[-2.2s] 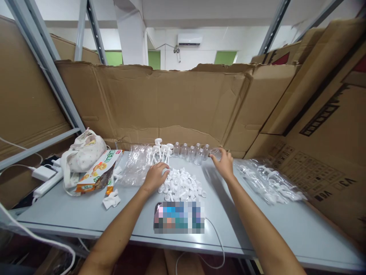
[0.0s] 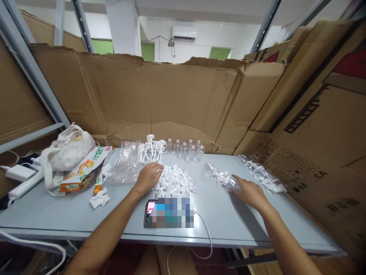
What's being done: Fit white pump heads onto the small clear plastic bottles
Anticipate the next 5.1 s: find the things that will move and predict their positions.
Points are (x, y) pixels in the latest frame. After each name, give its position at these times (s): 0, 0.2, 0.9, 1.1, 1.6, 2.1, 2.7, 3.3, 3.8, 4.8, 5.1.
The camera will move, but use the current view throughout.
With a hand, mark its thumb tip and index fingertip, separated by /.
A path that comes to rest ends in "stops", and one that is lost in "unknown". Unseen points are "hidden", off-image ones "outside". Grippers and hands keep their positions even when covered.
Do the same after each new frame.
clear plastic bag: (222, 178) (213, 178) (186, 170) (185, 166) (184, 166) (187, 162) (186, 163) (182, 163) (180, 165) (185, 166) (194, 163)
white pump head with stem: (222, 178) (215, 178) (193, 165) (192, 160) (192, 159) (192, 156) (190, 156) (176, 166) (171, 170) (168, 168) (154, 160)
left hand: (161, 170)/(164, 170) (170, 175)/(173, 172) (174, 180)/(170, 183) (169, 173)/(162, 178) (159, 167)/(161, 160) (162, 165)/(160, 160) (161, 169)/(164, 162) (151, 160)/(166, 160) (161, 165)/(167, 157) (161, 169)/(162, 161) (144, 155)/(143, 153)
right hand: (232, 188)/(233, 176) (225, 183)/(223, 176) (205, 175)/(199, 163) (205, 171)/(200, 160) (202, 173)/(195, 162) (203, 171)/(195, 163) (199, 171)/(192, 167) (196, 175)/(185, 173) (189, 181)/(187, 170) (210, 165)/(208, 161) (217, 162)/(215, 159)

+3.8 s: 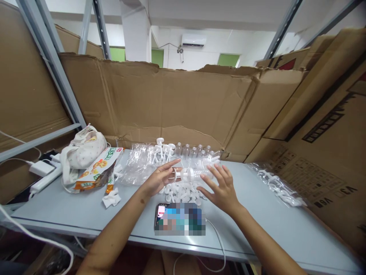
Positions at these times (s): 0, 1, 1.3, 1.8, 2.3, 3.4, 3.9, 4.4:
clear plastic bag: (194, 170) (198, 171) (205, 168) (209, 163) (219, 161) (234, 151) (231, 155) (221, 173)
white pump head with stem: (184, 174) (181, 172) (167, 163) (159, 162) (162, 158) (158, 178) (159, 189) (159, 189)
left hand: (174, 169)/(179, 161) (174, 172)/(174, 165) (157, 158)/(156, 156) (148, 157)/(147, 155) (151, 157)/(148, 155) (148, 192)/(155, 188) (165, 189)/(165, 175) (190, 181)/(191, 180)
right hand: (201, 187)/(201, 176) (223, 172)/(221, 167) (231, 169)/(228, 166) (233, 162)/(229, 159) (240, 160)/(234, 155) (253, 154)/(246, 147) (253, 159)/(244, 151) (247, 172)/(237, 164)

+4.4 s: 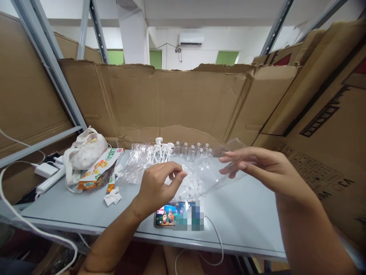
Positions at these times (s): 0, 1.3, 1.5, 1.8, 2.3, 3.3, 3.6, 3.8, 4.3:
clear plastic bag: (212, 168) (191, 166) (180, 155) (177, 153) (176, 150) (139, 161) stops
white pump head with stem: (155, 185) (155, 185) (155, 185) (155, 185) (155, 185) (155, 185) (155, 185) (155, 185) (155, 176)
left hand: (184, 176)/(185, 176) (178, 185)/(177, 183) (173, 175)/(171, 177) (166, 177)/(159, 157) (169, 183)/(173, 181) (127, 174)/(125, 163) (125, 174)/(123, 163) (139, 173)/(137, 164) (156, 179)/(153, 167)
right hand: (235, 165)/(226, 159) (207, 159)/(202, 158) (197, 172)/(190, 161) (189, 179)/(186, 167) (200, 180)/(187, 165) (187, 177)/(187, 161) (188, 177)/(183, 167) (188, 177)/(182, 172) (187, 176)/(181, 173)

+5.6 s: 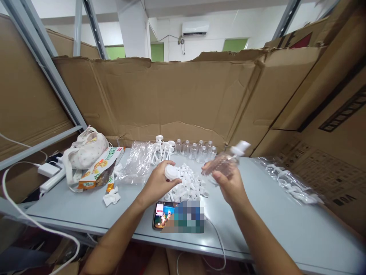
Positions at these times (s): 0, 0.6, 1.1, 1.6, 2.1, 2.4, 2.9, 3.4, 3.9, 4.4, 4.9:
white pump head with stem: (172, 173) (168, 183) (170, 198) (168, 210) (158, 201) (157, 213) (166, 198) (155, 200) (159, 206) (151, 189) (176, 178)
small clear plastic bottle: (223, 162) (196, 187) (197, 191) (195, 207) (189, 199) (193, 203) (184, 189) (182, 179) (184, 152) (178, 155) (178, 155)
left hand: (181, 181)/(176, 166) (182, 188)/(180, 180) (173, 196)/(184, 184) (171, 212)/(177, 202) (175, 209)/(169, 210) (175, 213)/(171, 222) (167, 197)/(171, 194) (172, 187)/(168, 196) (179, 218)/(180, 212) (161, 190)/(158, 185) (174, 180)/(181, 176)
right hand: (211, 172)/(209, 165) (194, 194)/(188, 187) (193, 195)/(192, 195) (190, 203)/(198, 213) (192, 202)/(182, 194) (194, 198)/(183, 209) (187, 194)/(179, 179) (187, 178)/(180, 183) (184, 154)/(187, 146) (177, 158)/(180, 153) (184, 159)/(186, 158)

